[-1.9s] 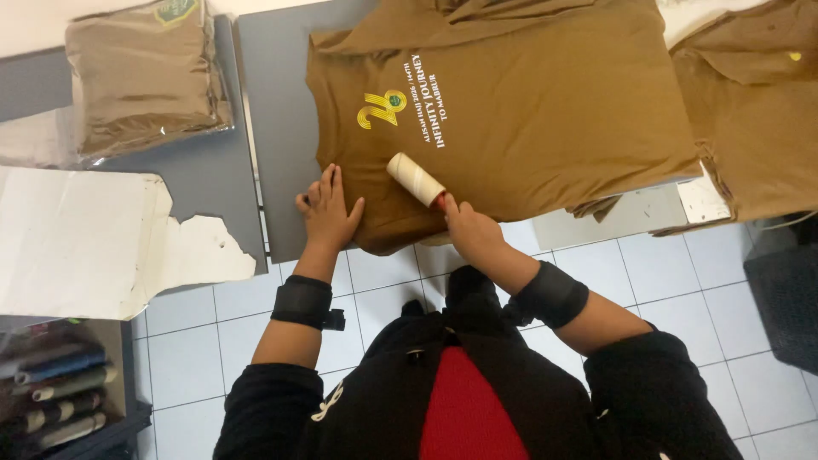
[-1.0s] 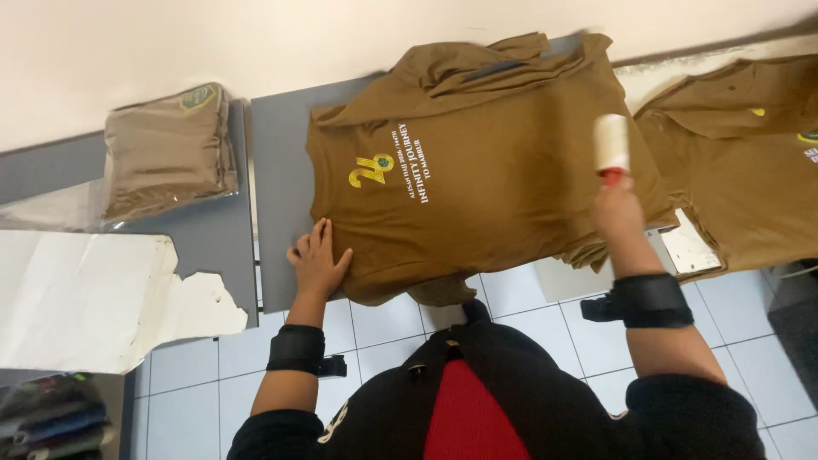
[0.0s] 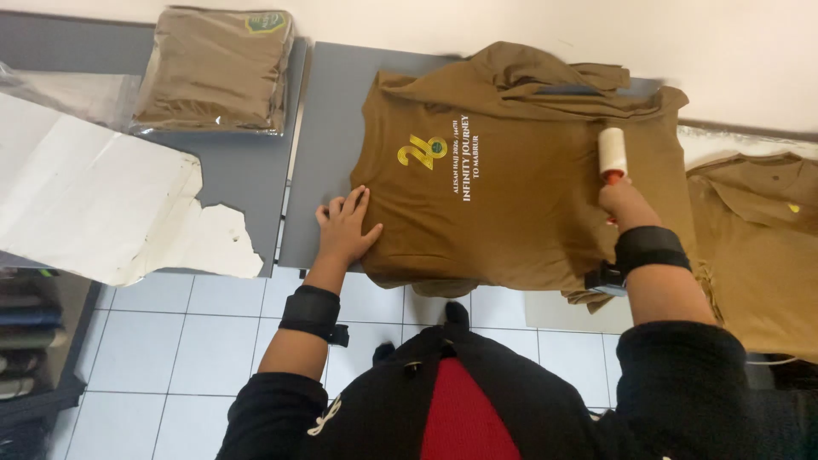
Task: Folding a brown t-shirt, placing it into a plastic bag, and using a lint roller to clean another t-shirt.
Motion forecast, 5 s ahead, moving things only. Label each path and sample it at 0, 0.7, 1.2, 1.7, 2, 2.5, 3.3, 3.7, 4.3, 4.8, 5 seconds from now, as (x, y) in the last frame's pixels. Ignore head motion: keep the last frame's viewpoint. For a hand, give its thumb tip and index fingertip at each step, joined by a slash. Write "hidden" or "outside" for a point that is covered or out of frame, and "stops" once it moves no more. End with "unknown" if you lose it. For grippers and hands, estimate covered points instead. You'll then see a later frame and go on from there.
lint roller with red handle: (612, 156) (472, 230) (534, 207) (618, 204) (628, 207) (665, 218) (560, 233) (678, 264) (616, 201) (592, 186) (591, 177)
brown t-shirt with 'Infinity Journey' print: (524, 185) (524, 185) (524, 185) (524, 185) (524, 185) (524, 185) (524, 185) (524, 185) (507, 154) (497, 153) (499, 151)
left hand: (379, 228)/(364, 191) (376, 222)/(361, 187) (374, 220)/(360, 186) (375, 221)/(362, 188) (374, 221)/(361, 187) (364, 222)/(352, 189) (366, 219)/(353, 186) (367, 214)/(367, 190) (362, 188)/(362, 175) (374, 172)/(361, 170) (378, 172)/(368, 153)
right hand: (613, 184)/(622, 188) (497, 264)/(506, 260) (542, 244)/(556, 244) (612, 240)/(628, 243) (620, 242)/(637, 246) (651, 251)/(674, 252) (569, 269)/(583, 270) (658, 296)/(669, 299) (620, 238)/(619, 232) (606, 219)/(614, 220) (603, 210)/(610, 208)

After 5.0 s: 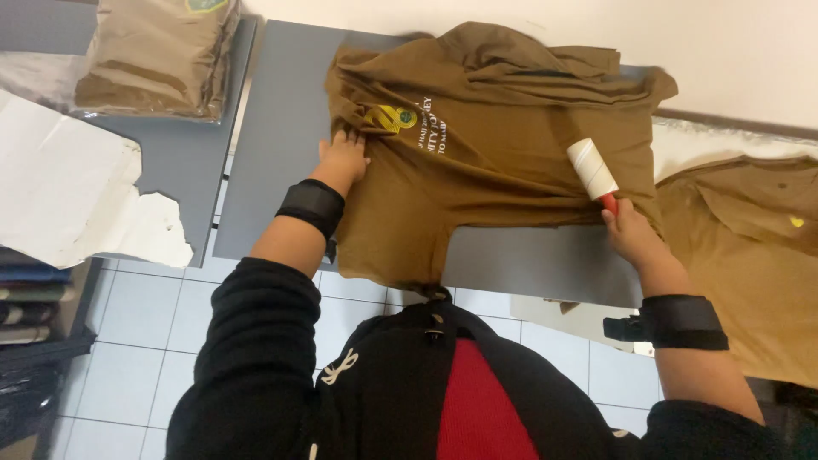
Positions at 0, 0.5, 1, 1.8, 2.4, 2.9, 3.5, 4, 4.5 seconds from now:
lint roller with red handle: (594, 174) (442, 239) (531, 200) (503, 224) (611, 239) (718, 253) (777, 160) (783, 132) (763, 108)
brown t-shirt with 'Infinity Journey' print: (496, 143) (515, 148) stops
left hand: (368, 163)/(359, 143) (364, 250)/(363, 189) (375, 241)/(366, 188) (357, 239)/(358, 222) (352, 238)/(340, 230) (371, 248)/(367, 212) (401, 232)/(396, 191) (406, 226)/(402, 185) (404, 245)/(397, 206)
right hand: (605, 210)/(614, 208) (467, 276)/(476, 268) (521, 242)/(537, 245) (503, 269)/(515, 266) (611, 284)/(624, 290) (721, 289)/(734, 297) (803, 180)/(817, 165) outside (770, 163)/(807, 135)

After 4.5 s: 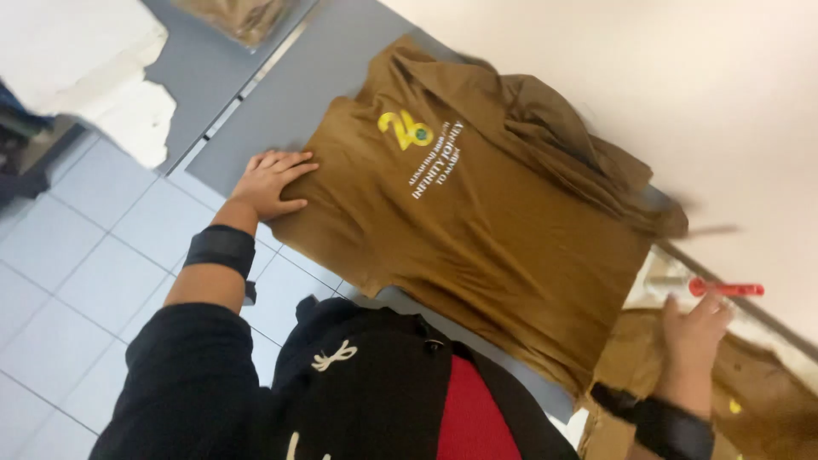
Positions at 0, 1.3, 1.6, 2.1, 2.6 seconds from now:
brown t-shirt with 'Infinity Journey' print: (476, 217) (480, 212) (474, 206) (449, 198) (434, 208)
left hand: (303, 204)/(315, 165) (384, 84)/(388, 54) (409, 59)/(403, 51) (387, 55)/(375, 3) (347, 101)/(345, 42)
right hand: (666, 299)/(707, 289) (617, 250)/(631, 233) (615, 207)/(621, 198) (570, 173)/(610, 143) (534, 286)/(562, 252)

